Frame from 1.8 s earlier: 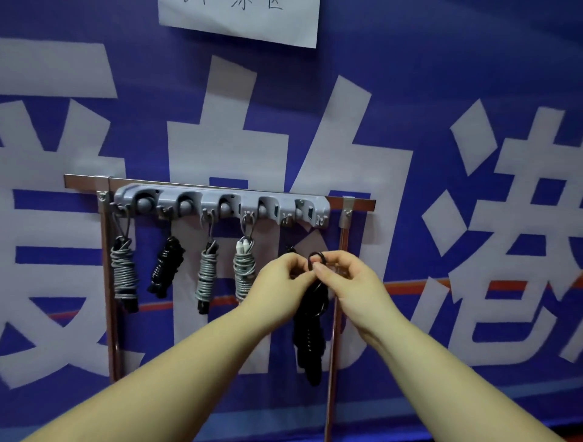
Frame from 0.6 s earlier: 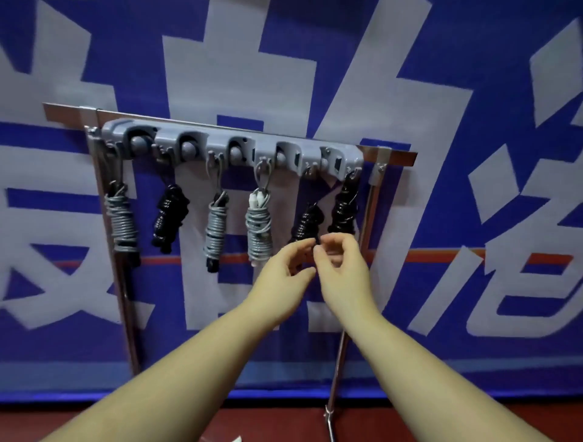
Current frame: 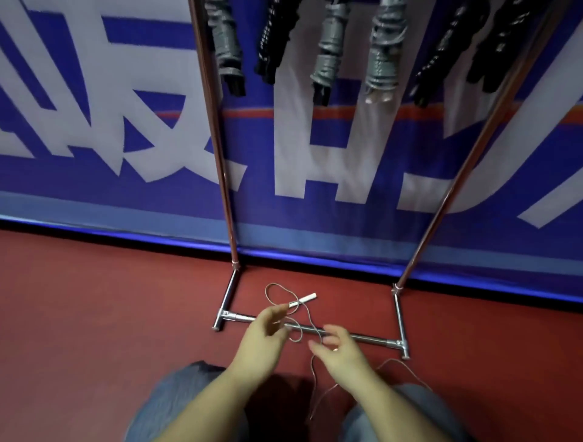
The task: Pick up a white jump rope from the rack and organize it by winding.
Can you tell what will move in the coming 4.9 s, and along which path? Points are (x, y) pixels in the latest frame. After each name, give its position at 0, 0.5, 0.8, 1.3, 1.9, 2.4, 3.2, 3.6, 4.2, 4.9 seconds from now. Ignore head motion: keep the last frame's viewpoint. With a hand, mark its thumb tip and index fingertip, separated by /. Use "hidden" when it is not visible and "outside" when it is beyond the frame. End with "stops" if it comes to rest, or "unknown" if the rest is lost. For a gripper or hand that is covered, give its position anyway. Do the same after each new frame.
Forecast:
white-handled jump rope with gray cord: (308, 324) (308, 324) (308, 324) (301, 318) (290, 321) (311, 289) outside outside outside outside
left hand: (287, 331)/(291, 310) (289, 308)/(291, 298) (291, 323)/(293, 315) (290, 333)/(291, 331) (293, 331)/(298, 328) (304, 305)/(296, 296) outside unknown
right hand: (305, 346)/(314, 328) (300, 329)/(309, 315) (307, 328)/(315, 319) (306, 326)/(310, 321) (290, 324)/(290, 326) (324, 274)/(317, 277) (457, 405)/(438, 369) outside unknown

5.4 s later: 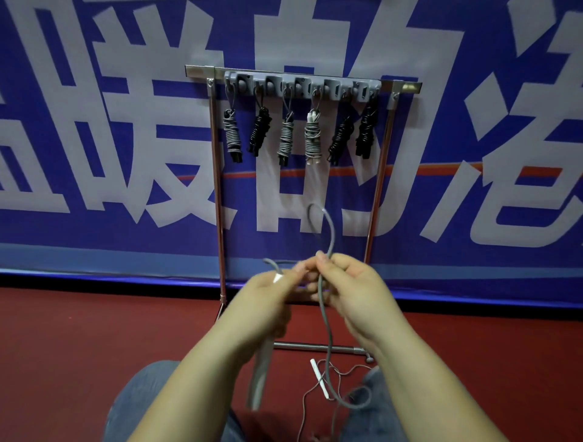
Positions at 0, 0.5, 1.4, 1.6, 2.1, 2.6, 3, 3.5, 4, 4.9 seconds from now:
white-handled jump rope with gray cord: (296, 319) (277, 320) (276, 323) (270, 319) (283, 326) (266, 316) (274, 295) (268, 288) (282, 299) (291, 293)
left hand: (301, 259)/(316, 277) (273, 240)/(279, 260) (276, 242)/(281, 263) (254, 232)/(268, 245) (316, 269)/(327, 310) (247, 224)/(265, 248) (280, 246)/(288, 255) (278, 249)/(294, 245) (291, 255)/(297, 266) (301, 272)/(301, 280)
right hand: (312, 253)/(298, 267) (285, 287)/(283, 307) (285, 285)/(283, 310) (274, 315)/(280, 331) (340, 237)/(324, 236) (251, 325)/(260, 336) (268, 284)/(277, 316) (304, 256)/(291, 273) (303, 271)/(290, 284) (338, 230)/(331, 226)

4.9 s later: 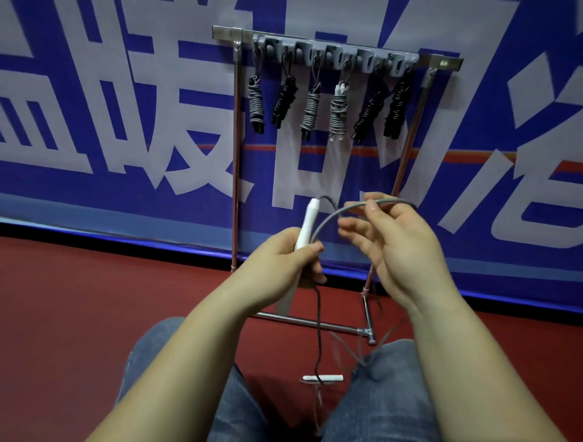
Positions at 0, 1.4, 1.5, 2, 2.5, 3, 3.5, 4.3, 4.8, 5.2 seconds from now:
white-handled jump rope with gray cord: (310, 260) (288, 256) (288, 256) (296, 272) (291, 263) (288, 239) (288, 248) (290, 252) (319, 282) (309, 271)
left hand: (321, 240)/(321, 248) (297, 195)/(300, 206) (295, 193)/(300, 202) (311, 225)/(327, 227) (297, 206)/(300, 221) (280, 185)/(299, 189) (282, 199)/(300, 198) (296, 200)/(302, 210) (340, 261)/(347, 265) (319, 230)/(321, 237)
right hand: (364, 200)/(357, 195) (298, 268)/(292, 269) (295, 272)/(285, 266) (336, 221)/(330, 229) (307, 260)/(293, 258) (311, 237)/(302, 258) (350, 212)/(335, 225) (315, 244)/(304, 257) (365, 200)/(355, 199) (327, 250)/(316, 242)

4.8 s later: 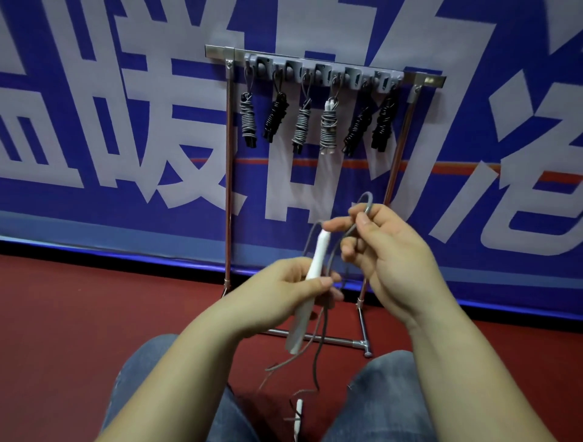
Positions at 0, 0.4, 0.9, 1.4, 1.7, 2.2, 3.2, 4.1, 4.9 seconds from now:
white-handled jump rope with gray cord: (312, 296) (302, 286) (306, 286) (286, 287) (283, 279) (311, 302) (307, 312) (277, 298) (301, 300)
left hand: (332, 275)/(339, 279) (311, 244)/(313, 251) (317, 258)/(330, 252) (291, 244)/(298, 240) (285, 230)/(294, 225) (325, 272)/(336, 271) (326, 276)/(338, 272) (285, 218)/(297, 212) (295, 237)/(305, 236)
right hand: (355, 214)/(345, 214) (319, 264)/(308, 256) (361, 222)/(349, 227) (309, 295)/(298, 285) (302, 276)/(302, 297) (411, 206)/(398, 206) (375, 214)/(365, 215) (303, 271)/(298, 283) (312, 260)/(302, 264)

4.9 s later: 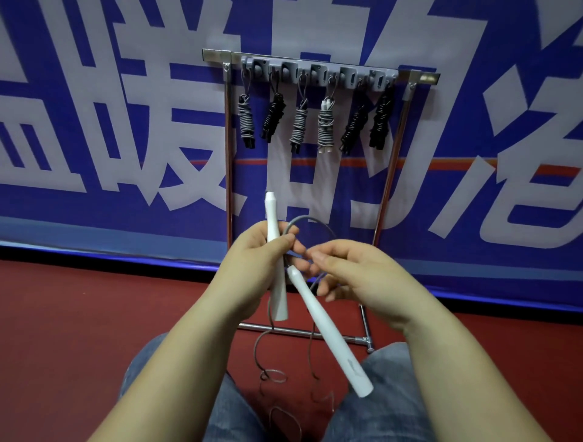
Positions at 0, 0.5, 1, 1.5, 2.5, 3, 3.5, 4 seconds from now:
white-handled jump rope with gray cord: (299, 293) (289, 287) (304, 282) (296, 278) (285, 301) (328, 262) (327, 255) (329, 255)
left hand: (292, 234)/(301, 231) (284, 217)/(292, 213) (308, 232)/(323, 227) (302, 228)/(314, 224) (326, 268)/(331, 256) (323, 290)/(326, 291) (327, 273)/(333, 287) (337, 271)/(340, 288)
right hand: (308, 254)/(299, 259) (285, 284)/(282, 290) (303, 250)/(296, 256) (324, 235)/(321, 241) (319, 228)/(304, 243) (379, 197)/(356, 201) (377, 195)/(351, 203) (381, 192)/(354, 204)

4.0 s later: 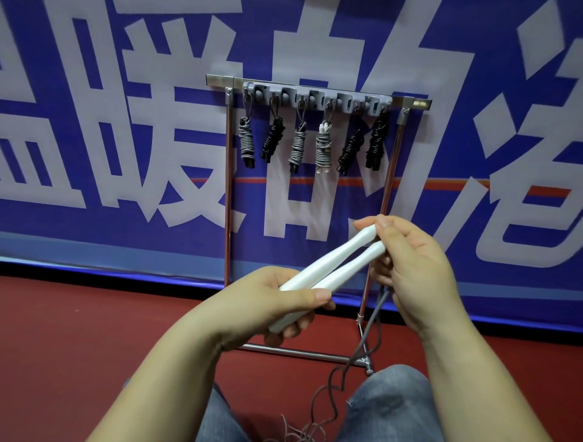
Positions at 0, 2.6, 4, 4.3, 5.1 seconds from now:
white-handled jump rope with gray cord: (326, 278) (328, 281) (329, 235) (288, 249) (290, 255)
left hand: (334, 295)/(337, 311) (317, 333)/(317, 332) (273, 221)/(297, 208) (249, 222)/(263, 226) unknown
right hand: (376, 217)/(350, 228) (396, 197)/(290, 263) (285, 233)/(262, 285) (258, 290)/(268, 299) unknown

